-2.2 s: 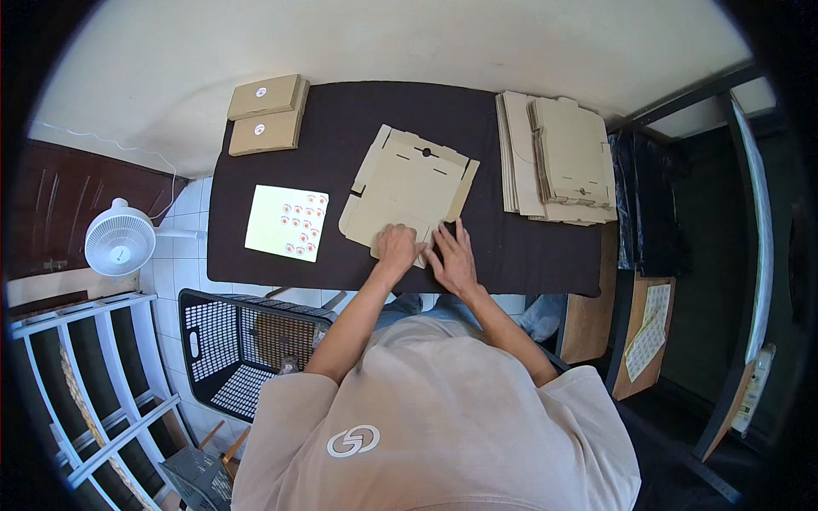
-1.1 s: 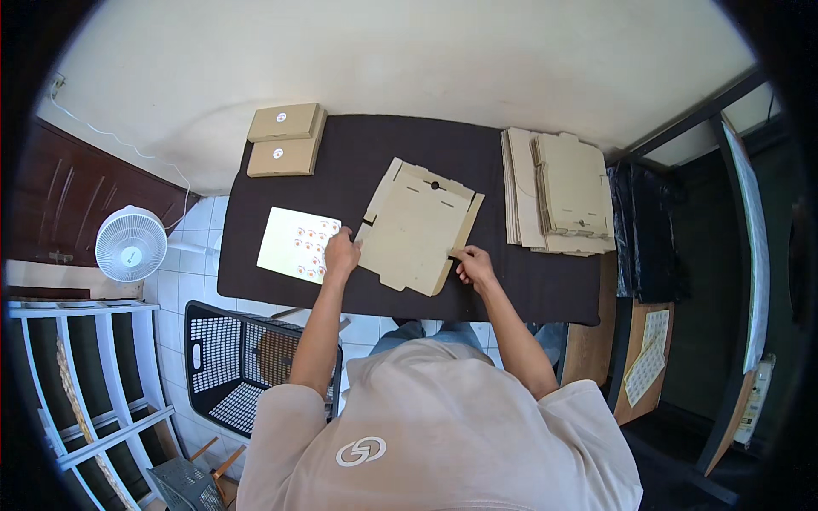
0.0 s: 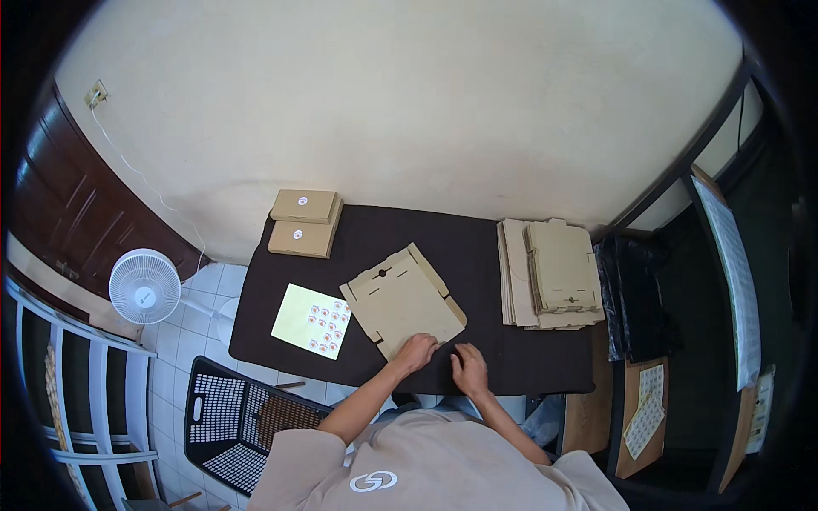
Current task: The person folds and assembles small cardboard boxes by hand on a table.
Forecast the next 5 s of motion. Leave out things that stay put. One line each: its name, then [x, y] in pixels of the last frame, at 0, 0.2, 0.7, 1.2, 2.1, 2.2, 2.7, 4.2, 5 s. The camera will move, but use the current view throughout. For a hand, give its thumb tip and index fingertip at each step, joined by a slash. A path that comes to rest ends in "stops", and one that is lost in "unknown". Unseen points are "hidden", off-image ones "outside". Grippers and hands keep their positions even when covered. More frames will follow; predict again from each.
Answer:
brown cardboard box blank: [403, 304] [405, 301] [405, 303] [405, 304] [410, 303] [409, 301] [410, 303] [422, 319] [421, 320]
left hand: [437, 349]/[434, 347] [437, 340]/[435, 328] [424, 348]/[431, 331] [377, 365]/[382, 356] [418, 377]/[410, 354] [419, 370]/[408, 348] [431, 383]/[431, 377] [438, 339]/[435, 324] [441, 344]/[445, 333]
right hand: [455, 356]/[458, 347] [436, 355]/[446, 335] [434, 360]/[444, 337] [405, 360]/[412, 349] [417, 345]/[423, 343] [412, 346]/[422, 344] [413, 351]/[416, 345] [442, 358]/[446, 340] [457, 361]/[460, 358]

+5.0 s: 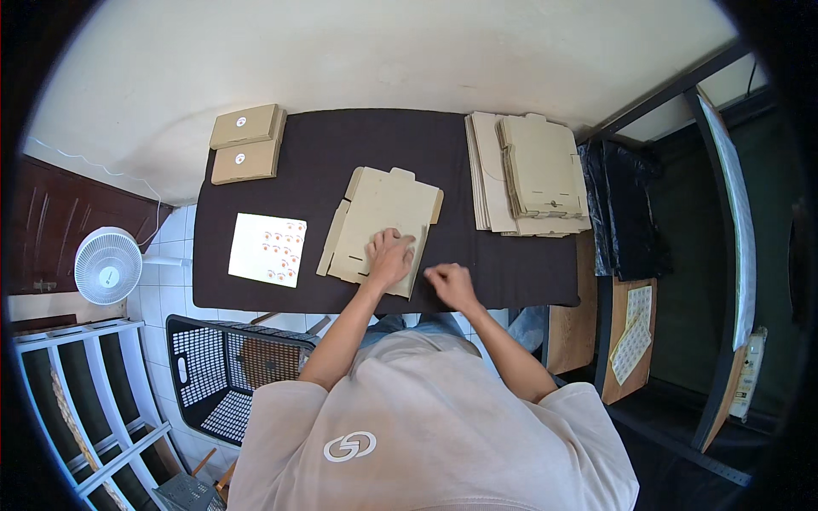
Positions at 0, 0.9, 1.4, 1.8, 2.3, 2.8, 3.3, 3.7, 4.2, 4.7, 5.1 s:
brown cardboard box blank: [383, 229] [384, 233] [384, 232] [387, 230] [382, 229] [386, 228] [387, 248] [389, 249] [384, 249] [383, 241] [390, 240]
left hand: [408, 254]/[412, 240] [416, 311]/[398, 305] [435, 292]/[412, 281] [440, 292]/[425, 275] [428, 287]/[418, 293] [345, 213]/[335, 207] [363, 292]/[359, 251] [368, 284]/[355, 250] [374, 286]/[358, 245] [368, 241]/[355, 214] [376, 271]/[363, 242]
right hand: [427, 273]/[430, 269] [440, 252]/[430, 242] [438, 253]/[428, 241] [435, 245]/[430, 226] [425, 234]/[430, 225] [428, 200]/[425, 202] [430, 234]/[419, 223] [344, 269]/[357, 239] [405, 246]/[414, 216] [399, 219]/[402, 198] [347, 247]/[347, 225]

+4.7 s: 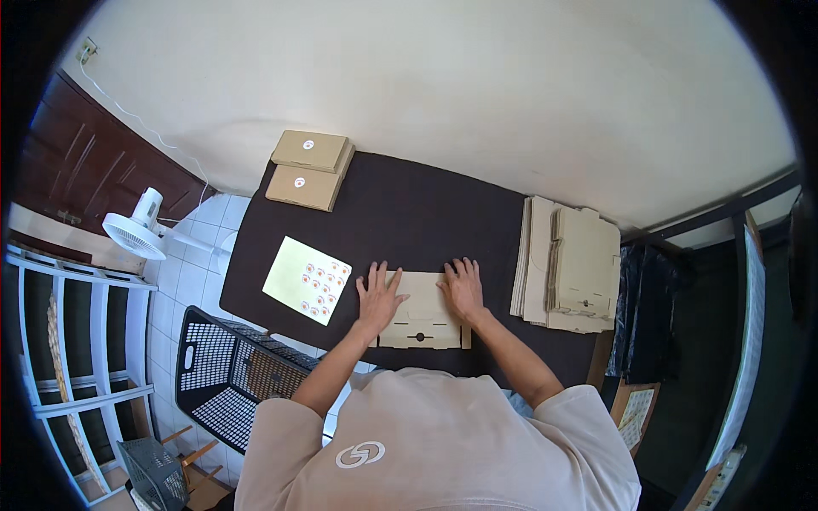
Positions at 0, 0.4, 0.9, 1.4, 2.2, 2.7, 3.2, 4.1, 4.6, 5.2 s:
brown cardboard box blank: [421, 304] [427, 304] [424, 308] [420, 303] [424, 284] [424, 299] [422, 304] [344, 229] stops
left hand: [405, 298]/[399, 270] [405, 327]/[400, 297] [400, 323]/[396, 291] [358, 320]/[361, 307] [387, 314]/[393, 311] [395, 337]/[391, 333] [400, 344]/[394, 342] [356, 291]/[339, 272] [324, 306]/[308, 297] [409, 315]/[406, 304]
right hand: [439, 285]/[447, 265] [384, 300]/[389, 277] [467, 294]/[476, 276] [469, 301]/[476, 271] [459, 308]/[456, 305] [443, 342]/[453, 323] [441, 349]/[446, 343] [413, 275]/[414, 264] [532, 317]/[528, 317] [607, 285]/[616, 284]

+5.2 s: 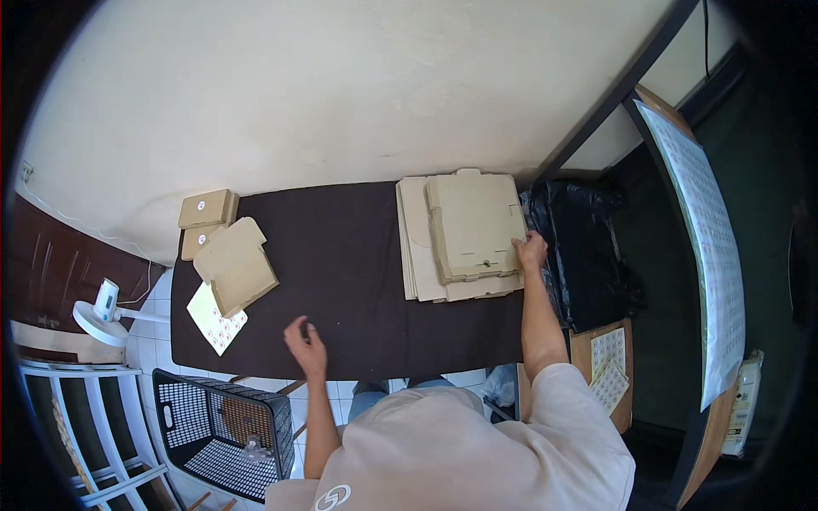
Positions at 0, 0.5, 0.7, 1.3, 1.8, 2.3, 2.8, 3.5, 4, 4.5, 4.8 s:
brown cardboard box blank: [477, 222] [477, 216] [481, 207] [364, 251] [314, 318] [317, 317] [318, 319] [322, 315] stops
left hand: [311, 328]/[305, 318] [354, 351]/[352, 339] [353, 347]/[350, 335] [269, 347]/[265, 341] [364, 342]/[344, 321] [367, 340]/[346, 321] [313, 364]/[301, 361] [335, 360]/[315, 349] [345, 360]/[332, 352] [307, 328]/[293, 332] [297, 324]/[295, 323]
right hand: [520, 238]/[531, 233] [530, 218]/[536, 218] [534, 211]/[541, 213] [434, 241]/[439, 238] [365, 331]/[366, 306] [353, 322]/[354, 294] [377, 333]/[382, 332] [329, 350]/[321, 342] [337, 337]/[326, 336] [349, 281]/[356, 265] [349, 266]/[349, 269]

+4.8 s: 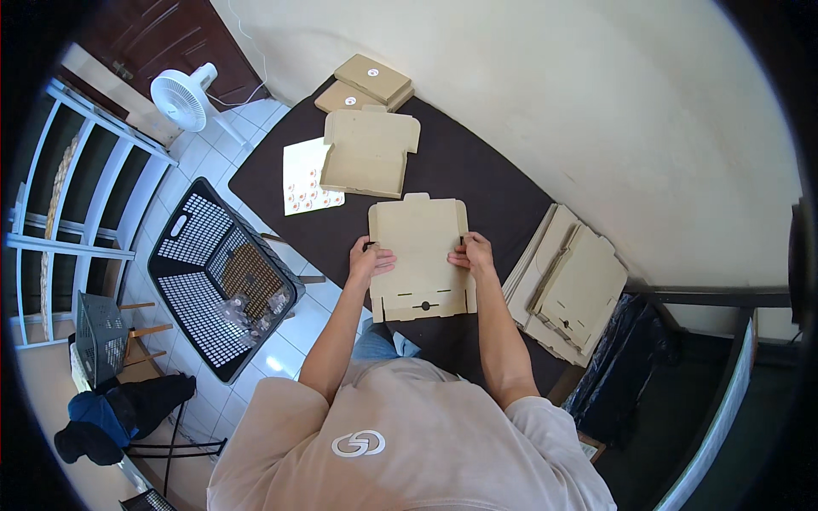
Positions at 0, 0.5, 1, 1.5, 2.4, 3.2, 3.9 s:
brown cardboard box blank: [419, 257] [418, 260] [420, 260] [422, 260] [420, 261] [420, 281] [419, 288]
left hand: [381, 243]/[376, 239] [392, 235]/[372, 213] [391, 243]/[375, 220] [397, 268]/[389, 255] [388, 253]/[372, 245] [368, 273]/[375, 264] [400, 292]/[396, 263]
right hand: [463, 233]/[459, 234] [440, 228]/[458, 213] [443, 235]/[459, 221] [421, 218]/[426, 199] [440, 217]/[445, 201] [462, 263]/[464, 255] [414, 279]/[441, 260]

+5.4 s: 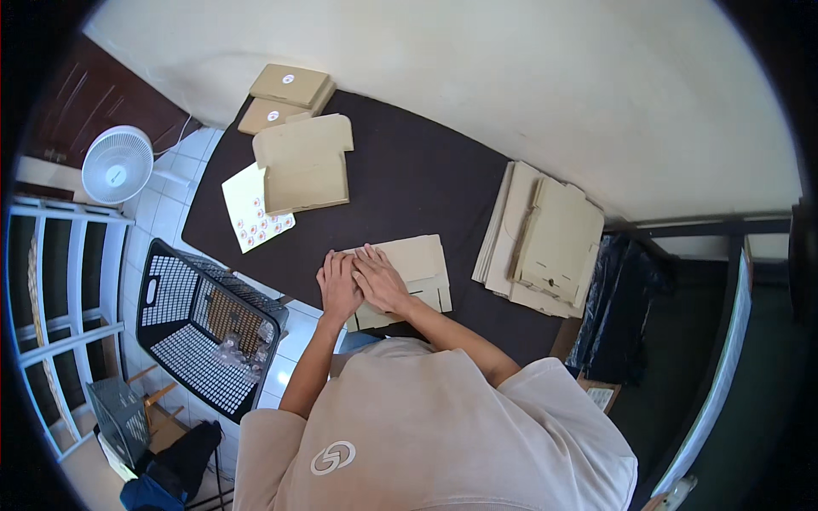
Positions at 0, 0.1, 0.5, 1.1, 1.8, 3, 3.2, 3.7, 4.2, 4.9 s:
brown cardboard box blank: [399, 280] [395, 281] [397, 278] [397, 255] [390, 244] [391, 242] [388, 241] [391, 252] [392, 249] [401, 248]
left hand: [363, 279]/[353, 255] [374, 286]/[351, 256] [360, 270]/[352, 244] [359, 245]/[346, 217] [395, 299]/[385, 290] [388, 306]/[374, 283] [385, 304]/[382, 284] [356, 318]/[356, 301] [354, 321]/[362, 304] [361, 316]/[368, 296]
right hand: [357, 276]/[358, 256] [385, 276]/[387, 256] [461, 259]/[467, 250] [430, 298]/[428, 282] [437, 279]/[439, 263] [431, 272]/[427, 252] [435, 277]/[425, 265] [461, 284]/[458, 270] [458, 274]/[448, 265] [458, 257]/[452, 258]

